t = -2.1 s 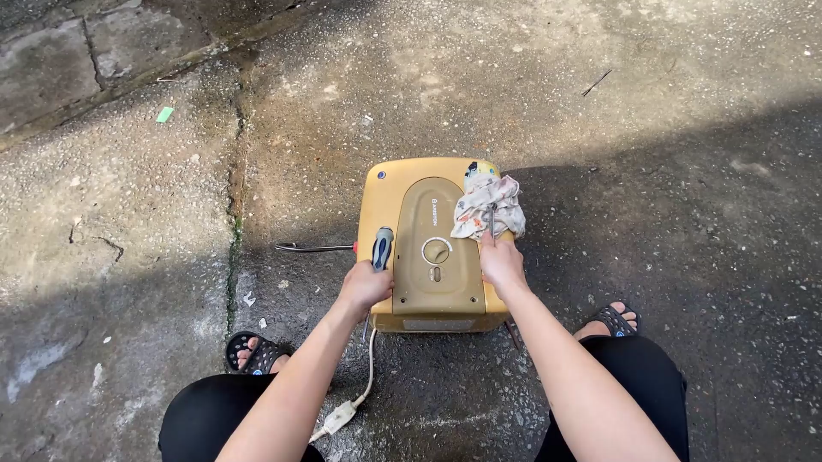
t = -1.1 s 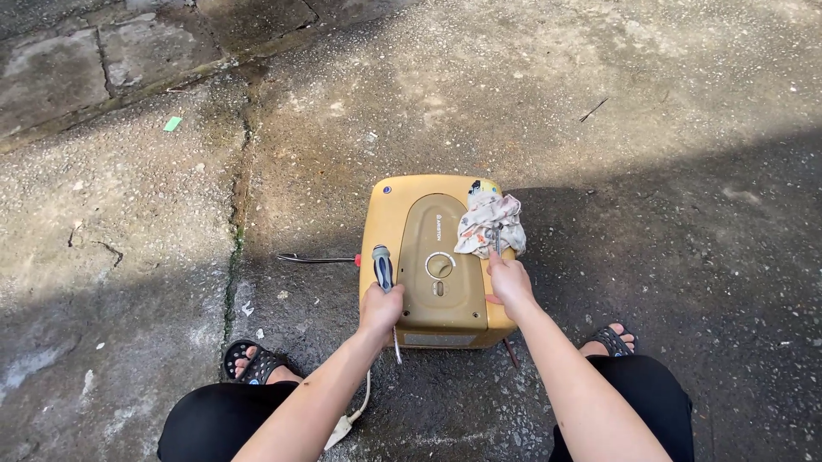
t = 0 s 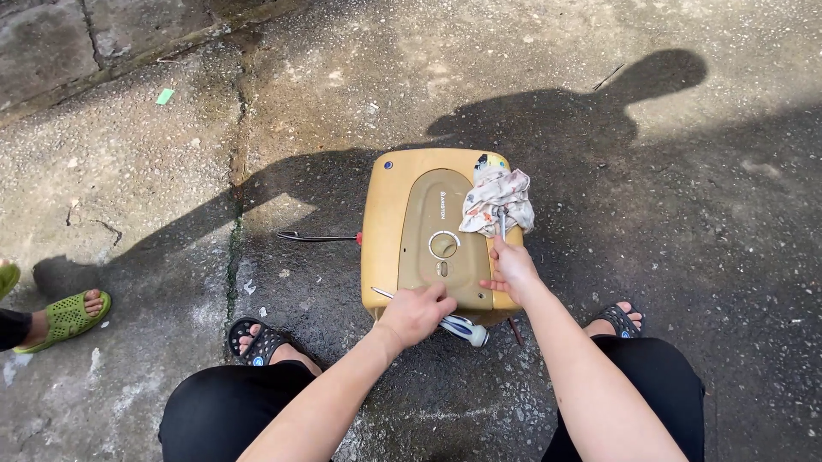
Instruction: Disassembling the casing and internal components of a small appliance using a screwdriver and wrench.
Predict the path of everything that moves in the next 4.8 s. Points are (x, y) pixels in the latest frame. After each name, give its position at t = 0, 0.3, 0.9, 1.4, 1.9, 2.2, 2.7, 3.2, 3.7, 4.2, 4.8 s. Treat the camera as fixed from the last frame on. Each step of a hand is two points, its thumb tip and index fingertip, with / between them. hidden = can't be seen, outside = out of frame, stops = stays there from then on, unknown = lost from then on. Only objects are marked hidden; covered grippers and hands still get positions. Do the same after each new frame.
blue and grey screwdriver: (450, 323) (460, 336) (460, 327) (447, 301) (312, 205) (349, 218) (393, 231) (391, 229) (397, 229) (396, 229) (391, 224)
silver combination wrench: (502, 231) (520, 228) (534, 221) (541, 209) (573, 154) (503, 183) (442, 239) (441, 238) (452, 240) stops
tan and grey plastic cover panel: (444, 244) (445, 240) (446, 235) (439, 225) (405, 195) (449, 225) (500, 255) (500, 257) (499, 265) (494, 268) (491, 271)
left hand: (440, 304)/(443, 307) (458, 313)/(456, 316) (468, 296)/(457, 302) (446, 269)/(438, 279) (354, 202)/(337, 212) (384, 218)/(370, 227) (431, 227)/(415, 234) (426, 234)/(414, 234) (432, 234)/(420, 233) (432, 235)/(418, 235) (426, 235)/(414, 233)
right hand: (498, 233)/(492, 255) (515, 229)/(504, 248) (530, 224)/(518, 241) (537, 214)/(525, 234) (564, 165)/(553, 193) (513, 201)/(528, 230) (453, 249)/(473, 255) (438, 264)/(468, 260) (484, 260)/(485, 254) (500, 265)/(485, 262) (506, 233)/(521, 200)

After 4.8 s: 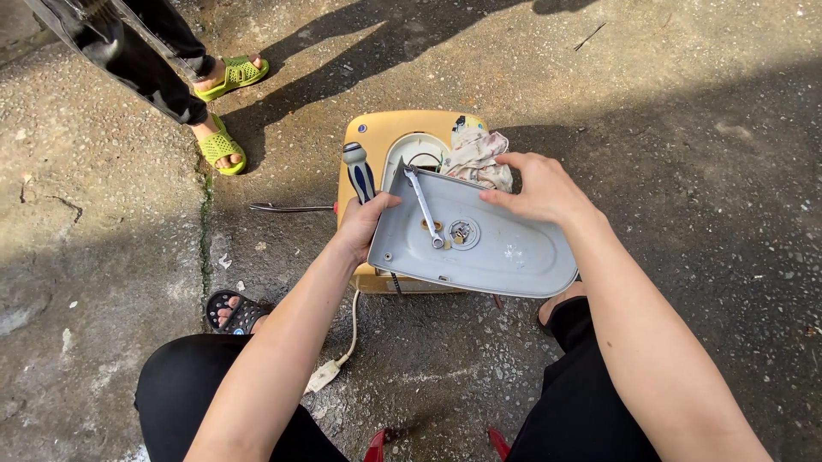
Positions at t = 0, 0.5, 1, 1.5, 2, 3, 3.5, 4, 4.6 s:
blue and grey screwdriver: (365, 190) (363, 189) (357, 185) (349, 187) (346, 183) (383, 203) (354, 168) (333, 163) (345, 158)
silver combination wrench: (424, 208) (421, 212) (416, 204) (409, 203) (407, 200) (374, 180) (358, 177) (357, 178) (371, 172)
tan and grey plastic cover panel: (467, 235) (460, 243) (456, 232) (451, 231) (445, 229) (427, 228) (448, 190) (565, 200) (548, 206)
left hand: (401, 199)/(389, 199) (399, 202)/(388, 200) (395, 197)/(384, 197) (390, 192)/(380, 194) (384, 192)/(376, 193) (380, 217)/(367, 207) (361, 178)/(359, 183) (368, 168)/(367, 177) (384, 164)/(371, 174)
right hand: (481, 194)/(497, 161) (451, 248)/(448, 192) (444, 252)/(440, 218) (441, 244)/(441, 235) (457, 223)/(454, 207) (464, 194)/(465, 209) (495, 178)/(490, 188) (596, 228)/(587, 236) (572, 239)/(573, 242)

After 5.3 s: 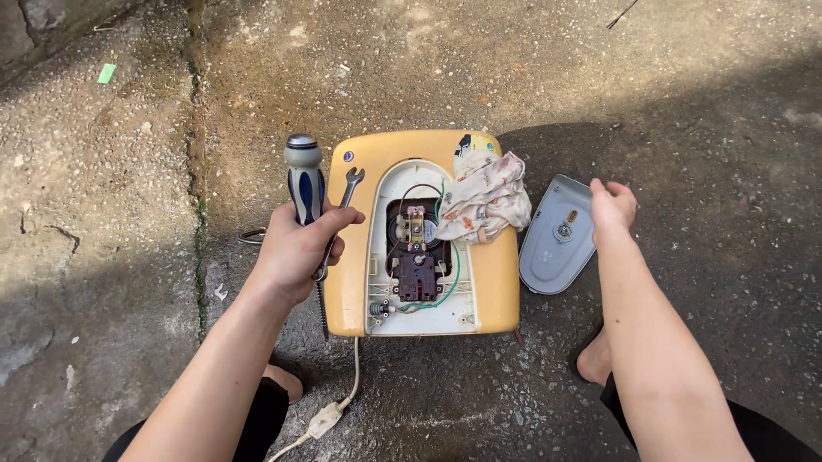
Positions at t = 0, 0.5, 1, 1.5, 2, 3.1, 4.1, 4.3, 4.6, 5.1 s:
blue and grey screwdriver: (308, 212) (325, 209) (393, 227) (328, 218) (282, 228) (291, 203) (404, 181) (410, 172) (411, 176) (408, 179)
silver combination wrench: (338, 222) (358, 210) (429, 216) (548, 169) (527, 157) (508, 191) (445, 217) hidden hidden hidden
white patterned rag: (484, 196) (484, 196) (484, 196) (484, 196) (486, 173) (471, 192) (484, 191) stops
left hand: (354, 211)/(341, 223) (360, 186)/(367, 201) (429, 219)/(427, 224) (356, 200)/(360, 212) (309, 206)/(319, 219) (304, 188)/(316, 175) (428, 181)/(427, 159) stops
right hand: (594, 180)/(610, 187) (379, 191)/(375, 208) (421, 207)/(413, 219) (547, 140)/(548, 134) (516, 168)/(514, 161) (488, 215)/(508, 188) (424, 219)/(432, 222) (425, 219)/(435, 224) stops

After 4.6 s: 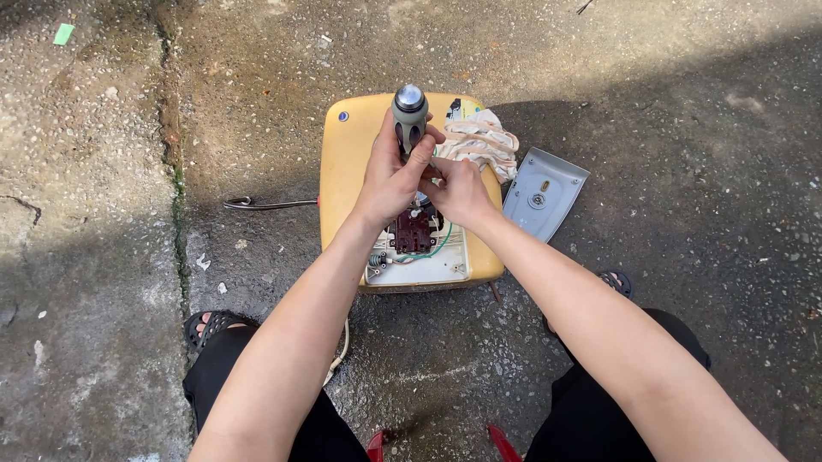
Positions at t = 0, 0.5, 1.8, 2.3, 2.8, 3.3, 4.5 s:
blue and grey screwdriver: (410, 133) (408, 135) (410, 151) (423, 167) (432, 167) (431, 162) (427, 175)
left hand: (431, 133)/(429, 115) (430, 135)/(428, 118) (416, 163)/(431, 123) (428, 181)/(445, 151) (426, 185)/(433, 151) (441, 175)/(441, 147) (423, 184)/(439, 165)
right hand: (417, 177)/(428, 185) (415, 176)/(431, 187) (424, 191)/(425, 179) (433, 188)/(427, 168) (427, 181)/(430, 172) (423, 190)/(424, 172) (411, 191)/(416, 180)

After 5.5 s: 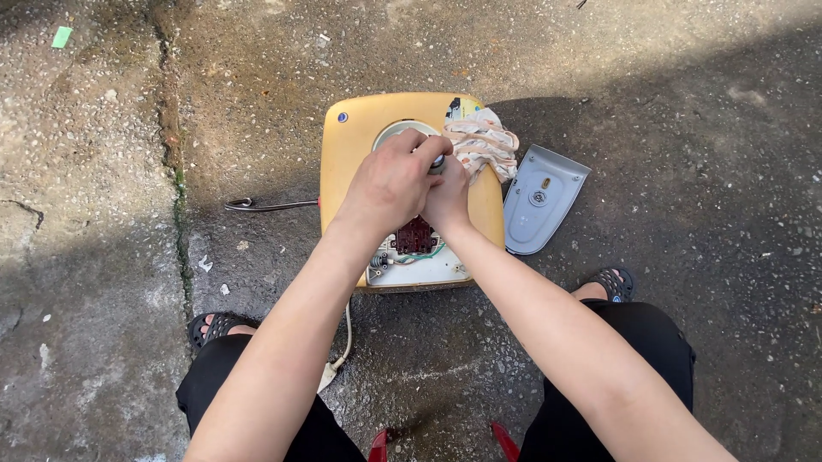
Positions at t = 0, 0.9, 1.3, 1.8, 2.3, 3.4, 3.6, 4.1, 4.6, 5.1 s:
blue and grey screwdriver: (435, 163) (449, 157) hidden hidden hidden hidden hidden hidden (429, 160) (418, 161)
left hand: (437, 178)/(445, 152) (463, 170)/(444, 133) (423, 173)/(442, 171) (412, 183)/(437, 174) (419, 150)/(421, 150) (425, 168)/(424, 158) (424, 154)/(417, 158) (411, 172)/(420, 169) (430, 174)/(426, 137) (441, 175)/(415, 139)
right hand: (410, 168)/(423, 169) (436, 168)/(456, 168) (422, 153)/(434, 155) (399, 184)/(407, 189) (435, 133)/(445, 136) (406, 152)/(418, 149) (408, 160)/(420, 157) (408, 158)/(420, 152) (430, 180)/(429, 168) (422, 184)/(422, 160)

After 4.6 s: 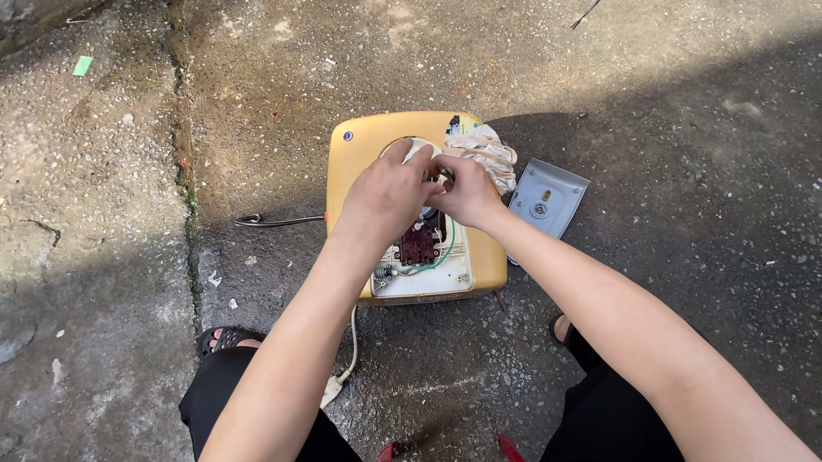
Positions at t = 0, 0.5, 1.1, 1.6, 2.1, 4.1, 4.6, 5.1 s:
blue and grey screwdriver: (429, 173) (418, 174) (429, 182) (425, 178) (410, 156) (416, 165) (419, 166) (404, 171)
silver combination wrench: (446, 180) (448, 175) (458, 175) (455, 173) (443, 157) hidden hidden (635, 47)
left hand: (430, 186)/(426, 151) (440, 187)/(415, 153) (420, 195)/(441, 172) (439, 191)/(435, 166) (427, 164)/(425, 135) (426, 177)/(430, 137) (428, 179)/(433, 139) (404, 181)/(418, 135)
right hand: (430, 192)/(429, 181) (422, 196)/(423, 173) (422, 194)/(419, 175) (416, 188)/(417, 163) (413, 173)/(417, 151) unknown

